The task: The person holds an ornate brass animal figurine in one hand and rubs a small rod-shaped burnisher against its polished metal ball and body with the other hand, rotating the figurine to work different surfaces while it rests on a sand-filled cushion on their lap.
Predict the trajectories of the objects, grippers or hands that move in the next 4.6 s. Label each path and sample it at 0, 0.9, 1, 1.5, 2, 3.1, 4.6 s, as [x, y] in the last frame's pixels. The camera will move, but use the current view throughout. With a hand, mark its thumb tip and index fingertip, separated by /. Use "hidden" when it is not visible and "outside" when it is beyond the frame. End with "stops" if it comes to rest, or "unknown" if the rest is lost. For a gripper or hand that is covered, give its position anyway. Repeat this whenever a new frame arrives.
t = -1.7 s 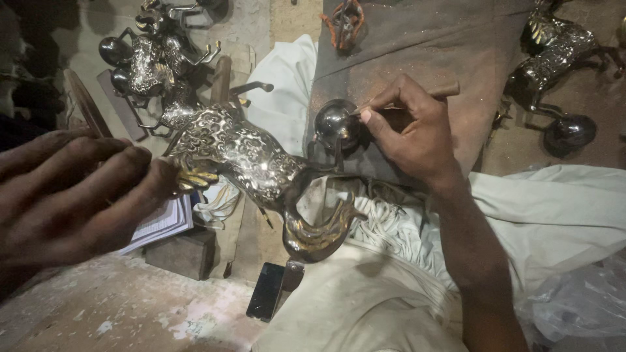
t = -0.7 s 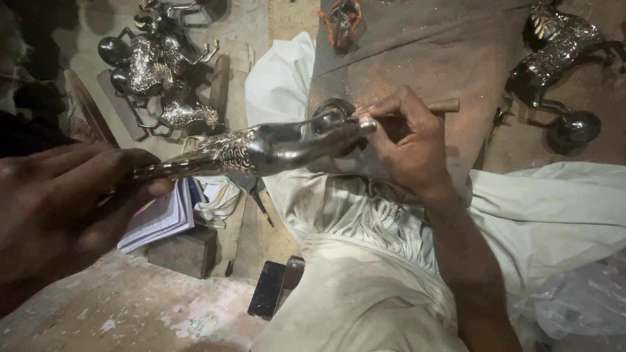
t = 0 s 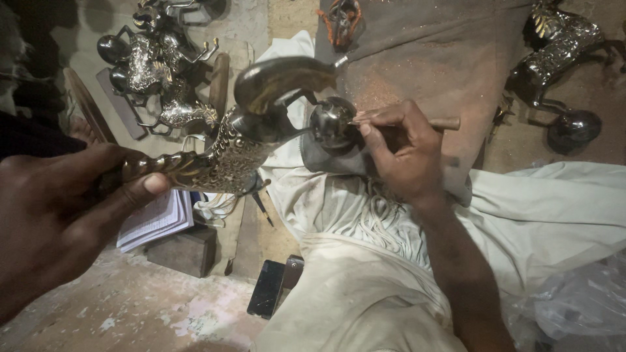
ornate brass horse figurine on a ball: [238, 152] [236, 143] [237, 142] [243, 143] [244, 145] [241, 151] [253, 150]
rod-shaped burnisher tool: [405, 122] [402, 136] [404, 125] [407, 91] [407, 89] [404, 111] [398, 84]
left hand: [154, 186]/[144, 182] [161, 186]/[152, 164] [167, 215]/[157, 143] [134, 216]/[184, 181] [170, 227]/[176, 187] [141, 207]/[156, 177] [179, 210]/[191, 154]
right hand: [365, 128]/[375, 122] [365, 133]/[375, 128] [367, 124]/[378, 119] [370, 101]/[383, 91] [366, 102]/[380, 96] [364, 119]/[376, 112] [362, 103]/[373, 89]

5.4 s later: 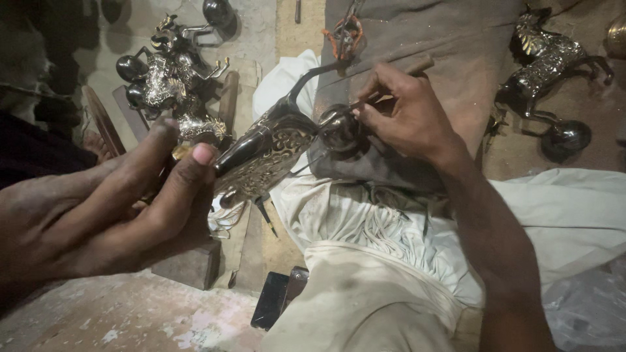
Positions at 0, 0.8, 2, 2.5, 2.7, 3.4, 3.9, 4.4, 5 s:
ornate brass horse figurine on a ball: [268, 154] [264, 154] [256, 143] [253, 146] [250, 147] [247, 145] [246, 143] [263, 132] [263, 133]
rod-shaped burnisher tool: [389, 87] [394, 95] [400, 114] [400, 126] [400, 127] [402, 139] [397, 147] [407, 123] [405, 99]
left hand: [165, 180]/[209, 166] [160, 157]/[174, 142] [155, 179]/[157, 134] [143, 198]/[154, 162] [121, 200]/[151, 172] [162, 180]/[144, 178] [167, 165]/[150, 180] [181, 214]/[172, 142] [165, 180]/[184, 155]
right hand: [357, 107]/[368, 100] [358, 111]/[367, 109] [364, 125]/[373, 120] [363, 133]/[372, 127] [363, 133]/[372, 127] [365, 142]/[372, 136] [361, 143]/[369, 139] [371, 125]/[383, 120] [365, 111]/[380, 102]

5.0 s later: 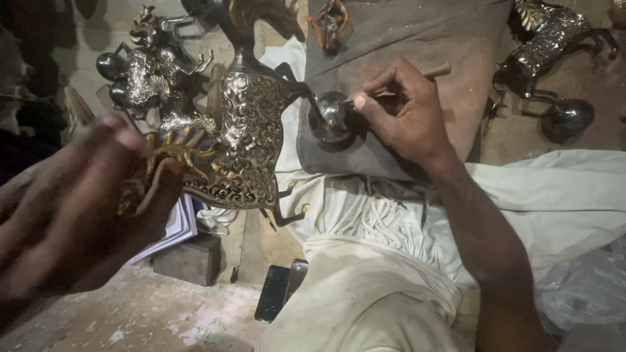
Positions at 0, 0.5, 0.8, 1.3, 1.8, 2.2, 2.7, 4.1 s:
ornate brass horse figurine on a ball: [248, 132] [247, 136] [243, 141] [244, 147] [256, 136] [225, 120] [220, 137] [235, 139]
rod-shaped burnisher tool: [397, 86] [397, 87] [395, 99] [394, 115] [391, 126] [393, 115] [399, 126] [398, 131]
left hand: [150, 187]/[166, 161] [142, 188]/[158, 171] [157, 203]/[143, 176] [183, 208]/[149, 183] [182, 186]/[143, 181] [147, 149]/[110, 141] [167, 160]/[181, 142] [187, 149]/[218, 138]
right hand: [357, 100]/[371, 90] [357, 104]/[371, 96] [358, 110]/[369, 104] [356, 119]/[367, 115] [354, 124]/[362, 119] [356, 112]/[370, 101] [363, 127]/[376, 117] [362, 132]/[372, 127]

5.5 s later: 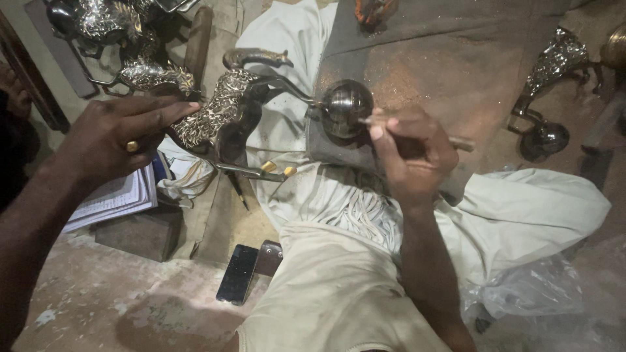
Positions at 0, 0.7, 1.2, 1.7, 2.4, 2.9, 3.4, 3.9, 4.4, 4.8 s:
ornate brass horse figurine on a ball: [225, 110] [218, 106] [214, 90] [202, 98] [211, 102] [215, 102] [218, 107] [224, 110] [231, 113] [233, 116]
rod-shaped burnisher tool: [416, 133] [417, 134] [418, 121] [417, 121] [420, 126] [420, 139] [422, 139] [423, 137] [425, 142] [421, 145]
left hand: [167, 142]/[197, 106] [165, 139]/[189, 103] [163, 104]/[116, 56] [184, 125]/[107, 67] [181, 125]/[117, 44] [179, 111]/[133, 49] [190, 106]/[147, 54] [193, 100]/[161, 89] [199, 98]/[169, 115] [211, 95]/[163, 128]
right hand: [379, 120]/[392, 118] [378, 124]/[391, 121] [386, 117]/[407, 109] [382, 117]/[400, 112] [385, 123]/[401, 122] [385, 130]/[402, 127] [385, 132]/[399, 130] [382, 131]/[399, 128] [383, 135]/[397, 134] [378, 135]/[392, 136]

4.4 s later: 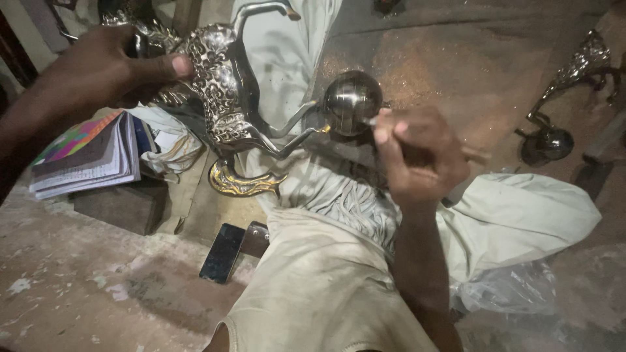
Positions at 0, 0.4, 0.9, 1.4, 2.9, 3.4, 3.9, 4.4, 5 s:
ornate brass horse figurine on a ball: [223, 86] [225, 90] [219, 82] [217, 70] [216, 86] [218, 90] [213, 93] [209, 93] [201, 84]
rod-shaped burnisher tool: [428, 140] [424, 143] [423, 123] [424, 121] [423, 103] [425, 117] [425, 108] [422, 126] [419, 126]
left hand: [188, 67]/[153, 82] [201, 64]/[146, 97] [193, 121]/[164, 44] [155, 49]/[161, 17] [188, 89]/[199, 53] [198, 96]/[205, 60] [190, 100]/[202, 61] [192, 105]/[199, 66] [186, 111]/[191, 60]
right hand: [385, 127]/[400, 129] [380, 127]/[395, 130] [382, 111]/[409, 109] [388, 113]/[412, 110] [377, 86]/[394, 90] [377, 93]/[393, 92] [376, 91]/[393, 89] [372, 101]/[387, 99] [370, 104]/[385, 102]

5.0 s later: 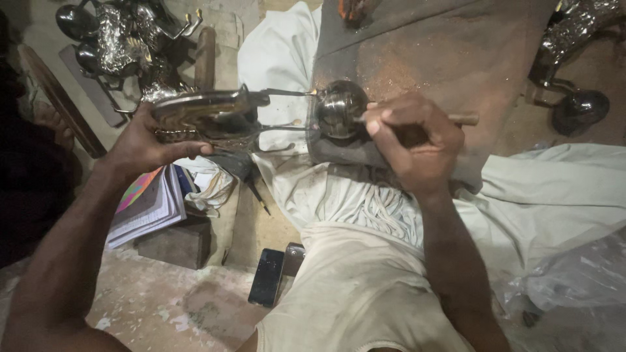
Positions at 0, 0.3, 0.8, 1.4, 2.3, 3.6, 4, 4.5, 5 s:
ornate brass horse figurine on a ball: [223, 127] [225, 125] [227, 129] [226, 131] [222, 128] [215, 128] [219, 123] [205, 117] [207, 121]
rod-shaped burnisher tool: [417, 119] [417, 117] [413, 118] [412, 123] [402, 100] [411, 121] [414, 113] [413, 113] [408, 119]
left hand: [213, 152]/[213, 110] [213, 150]/[210, 142] [217, 150]/[207, 155] [221, 149]/[211, 157] [224, 145]/[212, 155] [209, 157]/[212, 143] [173, 133]/[209, 112] [180, 119]/[212, 118] [173, 121]/[210, 117]
right hand: [366, 110]/[378, 104] [367, 109]/[379, 104] [364, 110]/[376, 107] [358, 117]/[370, 114] [349, 94]/[363, 86] [361, 113]/[379, 100] [369, 104]/[388, 93] [366, 107]/[383, 99] [361, 116]/[374, 110]

